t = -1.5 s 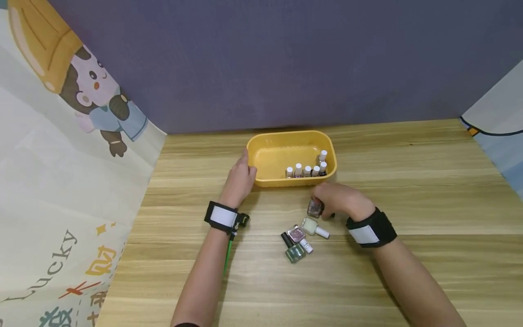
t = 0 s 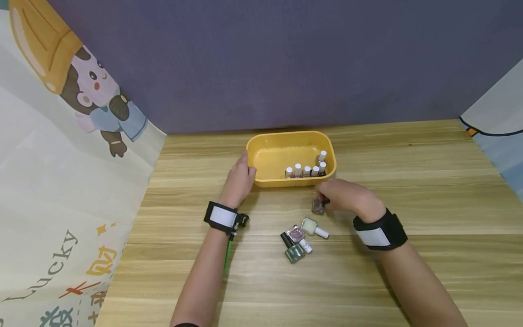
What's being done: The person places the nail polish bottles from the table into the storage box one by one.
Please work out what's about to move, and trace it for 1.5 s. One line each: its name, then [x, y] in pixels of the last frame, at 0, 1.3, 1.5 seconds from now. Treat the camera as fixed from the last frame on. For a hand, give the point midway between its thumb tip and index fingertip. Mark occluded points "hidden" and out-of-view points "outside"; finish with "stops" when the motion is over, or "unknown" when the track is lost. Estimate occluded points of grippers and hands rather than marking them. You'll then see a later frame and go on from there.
right hand: [328, 207] [319, 203] [319, 202]

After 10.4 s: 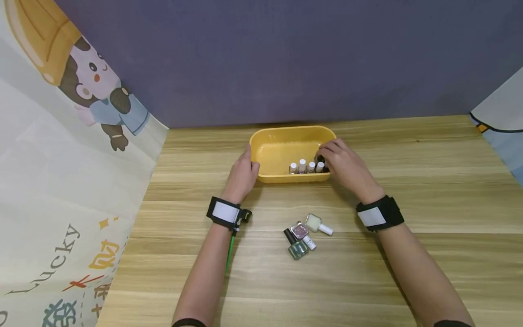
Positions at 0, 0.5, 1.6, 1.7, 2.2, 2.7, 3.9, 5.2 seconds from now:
right hand: [326, 157] [322, 156] [316, 167] [315, 169] [313, 181] [316, 195] [326, 219] [327, 218]

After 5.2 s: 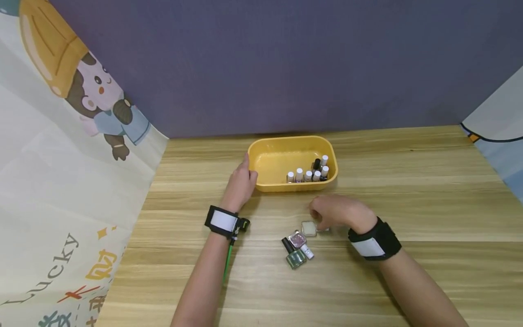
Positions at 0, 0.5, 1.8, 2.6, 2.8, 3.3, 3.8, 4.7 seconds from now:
pale cream nail polish bottle with white cap: [311, 229] [309, 226] [311, 213] [306, 213] [305, 213] [305, 210] [304, 204] [307, 192]
right hand: [324, 227] [326, 224] [321, 211] [311, 213] [310, 212] [309, 209] [310, 204] [313, 193]

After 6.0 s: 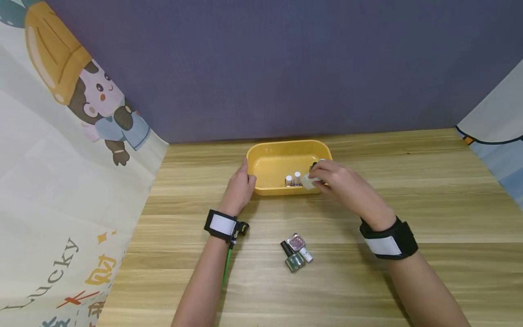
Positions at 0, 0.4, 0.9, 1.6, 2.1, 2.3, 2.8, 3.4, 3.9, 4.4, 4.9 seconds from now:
pale cream nail polish bottle with white cap: [308, 182] [309, 179] [309, 176] [310, 174] [310, 172] stops
right hand: [315, 184] [316, 180] [317, 177] [317, 175] [316, 174] [316, 174] [316, 172] [317, 169] stops

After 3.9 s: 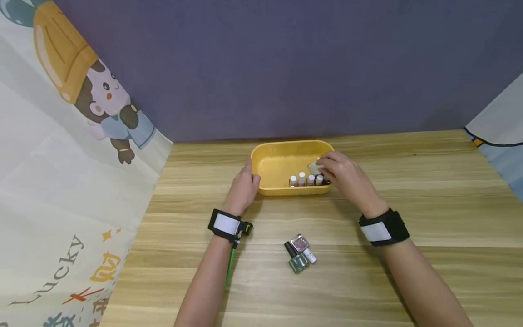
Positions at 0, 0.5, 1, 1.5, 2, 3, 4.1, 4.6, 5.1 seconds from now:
right hand: [321, 170] [320, 169] [318, 169] [317, 169] [315, 169] [314, 167] [307, 180] [305, 195] [302, 212]

